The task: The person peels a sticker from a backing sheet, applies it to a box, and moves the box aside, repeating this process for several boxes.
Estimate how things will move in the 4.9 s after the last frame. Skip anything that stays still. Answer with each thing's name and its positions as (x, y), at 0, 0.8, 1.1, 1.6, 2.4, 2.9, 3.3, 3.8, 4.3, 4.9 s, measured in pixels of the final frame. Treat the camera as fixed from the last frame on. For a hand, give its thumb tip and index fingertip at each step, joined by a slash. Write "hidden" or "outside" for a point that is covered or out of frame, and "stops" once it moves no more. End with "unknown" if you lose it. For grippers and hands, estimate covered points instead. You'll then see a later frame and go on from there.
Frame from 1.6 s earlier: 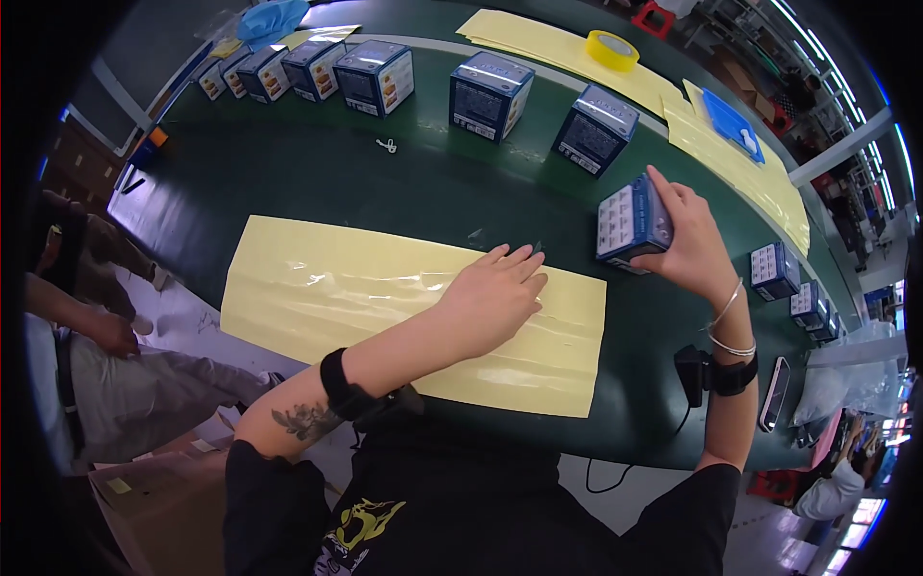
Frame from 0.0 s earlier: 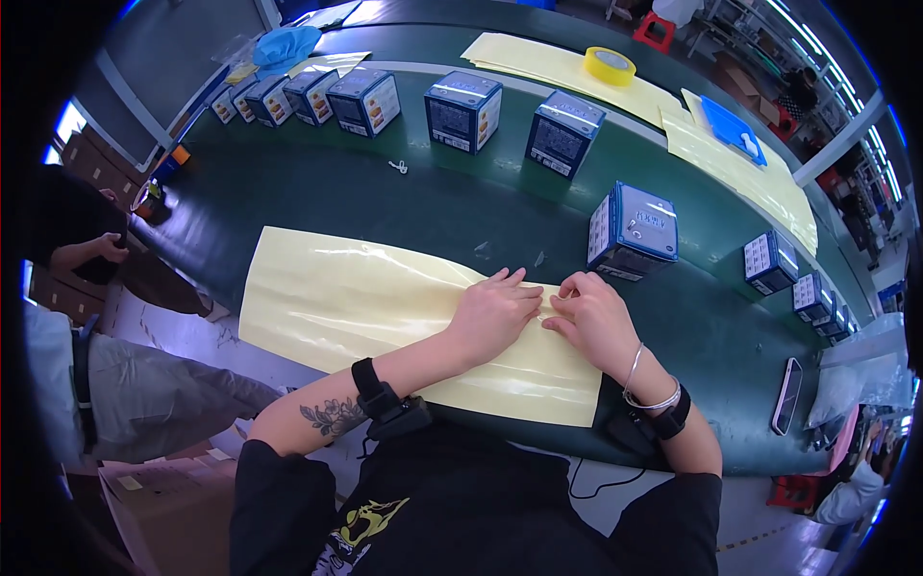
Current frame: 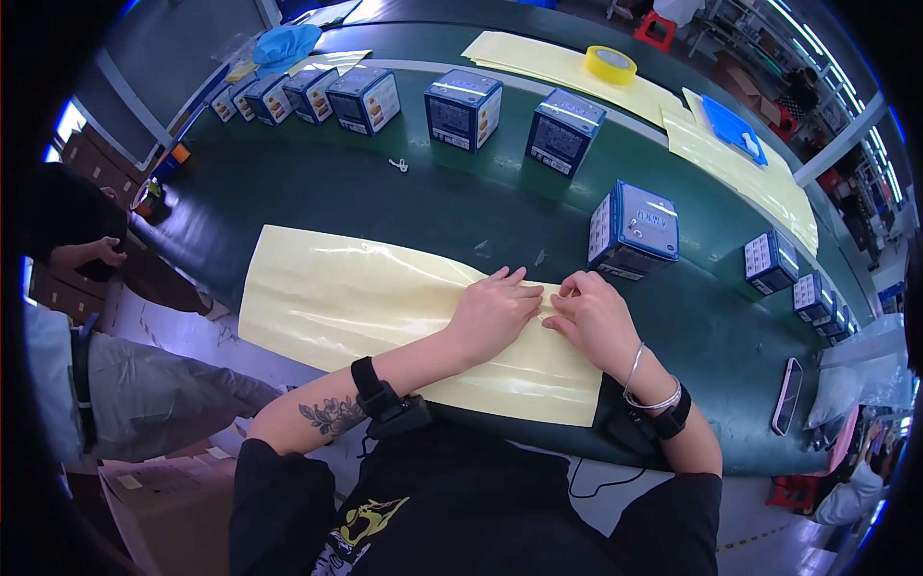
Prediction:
blue printed box: (633, 230) (633, 230) (633, 230) (633, 230) (633, 230) (633, 230) (633, 230) (671, 238) (682, 249) (694, 254)
yellow sticker backing sheet: (415, 320) (425, 332) (431, 335) (430, 332) (431, 325) (443, 330) (478, 347) stops
left hand: (532, 311)/(536, 299) (530, 327)/(541, 309) (533, 333)/(542, 314) (546, 330)/(550, 311) (557, 338)/(561, 312) (569, 337)/(573, 319) (585, 341)/(580, 324) (654, 313)/(656, 294) (667, 290)/(669, 278) (679, 280)/(688, 269)
right hand: (549, 325)/(557, 310) (558, 331)/(562, 314) (563, 333)/(567, 313) (572, 334)/(574, 323) (577, 331)/(582, 322) (591, 336)/(593, 319) (637, 356)/(631, 307) (662, 280)/(674, 216) (666, 279)/(673, 230) (673, 284)/(682, 238)

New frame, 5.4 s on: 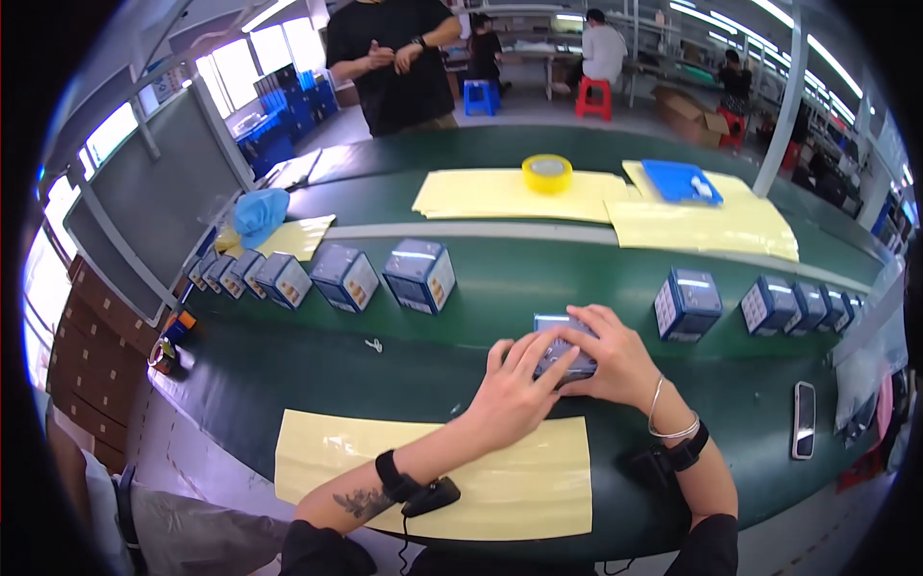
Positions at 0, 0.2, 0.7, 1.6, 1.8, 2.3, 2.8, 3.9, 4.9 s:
blue printed box: (564, 350) (525, 309) (512, 285) stops
blue printed box: (688, 304) (688, 304) (688, 304) (688, 304) (688, 304) (688, 304) (688, 304) (667, 304) (649, 309)
yellow sticker backing sheet: (436, 475) (436, 475) (442, 463) (452, 466) (448, 468) (447, 462) (452, 468) (502, 485) (502, 485)
left hand: (555, 397)/(573, 359) (528, 465)/(541, 416) (466, 487)/(474, 449) (564, 444)/(568, 425) (562, 450)/(568, 433) (569, 469)/(575, 443) (572, 471)/(569, 461) (676, 343)/(675, 331) (657, 334)/(662, 324)
right hand: (566, 379)/(558, 326) (533, 341)/(522, 284) (573, 362)/(568, 308) (582, 454)/(578, 427) (580, 455)/(576, 433) (581, 453)/(579, 430) (589, 458)/(587, 429) (665, 339)/(673, 296) (654, 345)/(664, 301)

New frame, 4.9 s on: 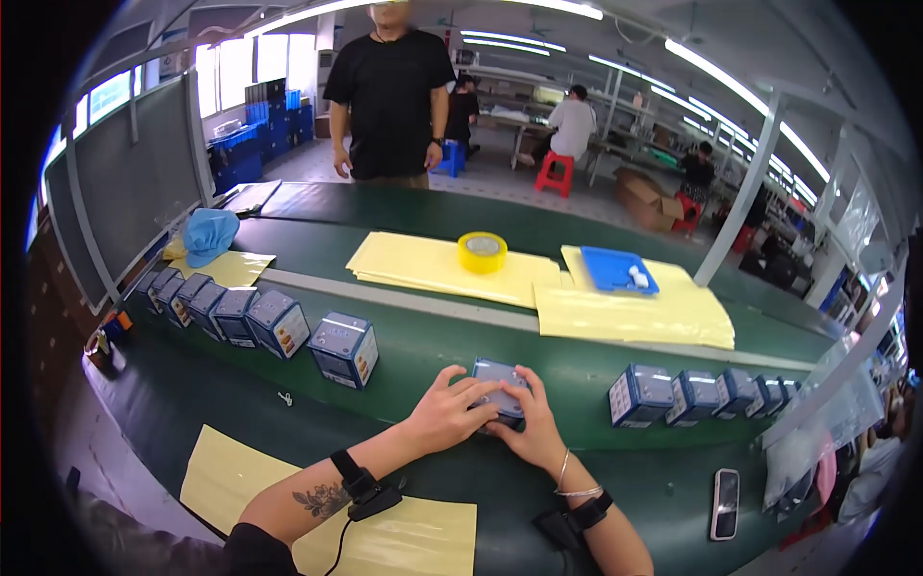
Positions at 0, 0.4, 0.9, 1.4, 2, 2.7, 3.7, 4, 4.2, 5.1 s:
blue printed box: (499, 392) (514, 387) (530, 382) (512, 401) (484, 430) (508, 440) stops
yellow sticker backing sheet: (329, 524) (329, 524) (329, 524) (329, 524) (330, 531) (368, 533) (388, 539) (398, 537) (400, 537) (420, 552)
left hand: (490, 418)/(495, 409) (516, 465)/(541, 414) unknown
right hand: (494, 428)/(505, 387) (505, 416)/(516, 373) (518, 411)/(536, 366) (495, 457)/(505, 402) (470, 473)/(464, 431) (378, 538)/(375, 507) unknown

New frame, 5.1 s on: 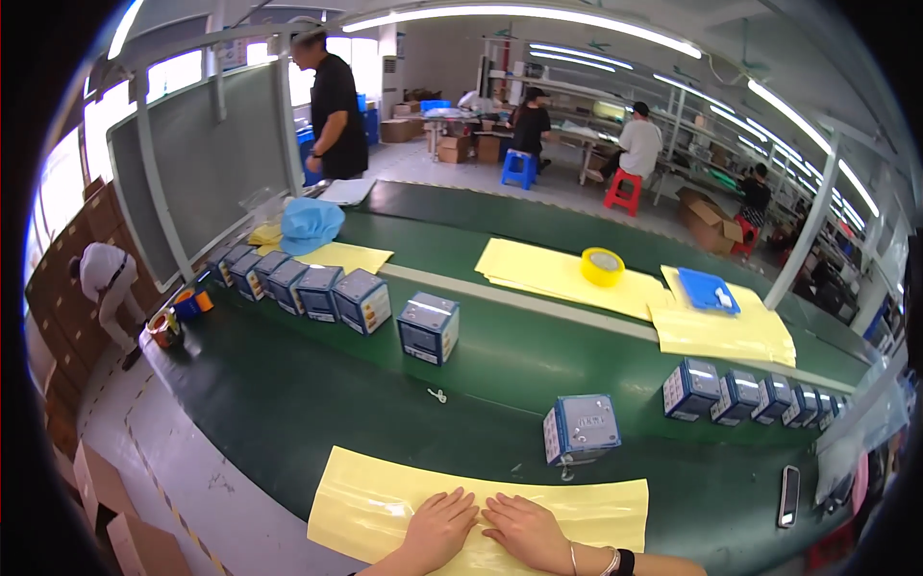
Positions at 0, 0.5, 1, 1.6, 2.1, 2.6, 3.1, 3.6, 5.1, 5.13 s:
blue printed box: (581, 429) (581, 429) (581, 429) (588, 427) (585, 416) (542, 356) stops
blue printed box: (691, 389) (691, 389) (691, 389) (691, 389) (691, 389) (691, 389) (643, 429) (642, 429) (631, 371) (631, 371)
yellow sticker backing sheet: (480, 527) (493, 538) (519, 532) (550, 542) stops
small round clear sticker: hidden hidden hidden (597, 473) (559, 480) (538, 500) (637, 471) (633, 447) hidden hidden
left hand: (473, 519)/(475, 507) (465, 535)/(470, 530) (454, 539)/(457, 534) (585, 481)/(587, 466) (561, 489)/(555, 476) (541, 505)/(535, 494) (634, 474)/(635, 466) (626, 453)/(628, 443) outside outside
right hand: (488, 531)/(487, 510) (490, 544)/(486, 524) (504, 544)/(503, 522) (605, 459)/(611, 423) (585, 447)/(594, 409) (622, 395)/(626, 333) (639, 450)/(650, 407) (631, 463)/(644, 419) outside/(718, 541) outside/(720, 542)

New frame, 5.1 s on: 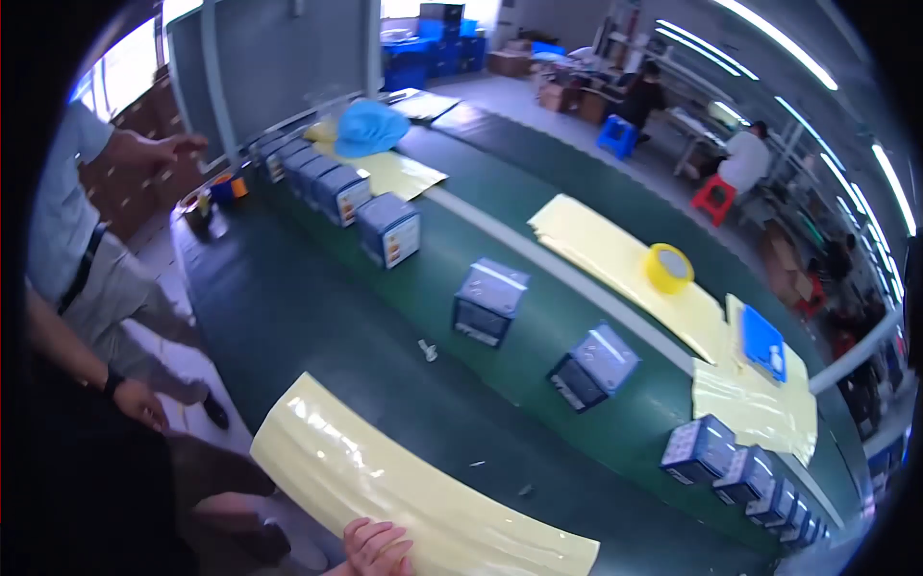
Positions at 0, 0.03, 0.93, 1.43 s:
left hand: (407, 554)/(406, 542) (406, 556)/(405, 544) outside outside

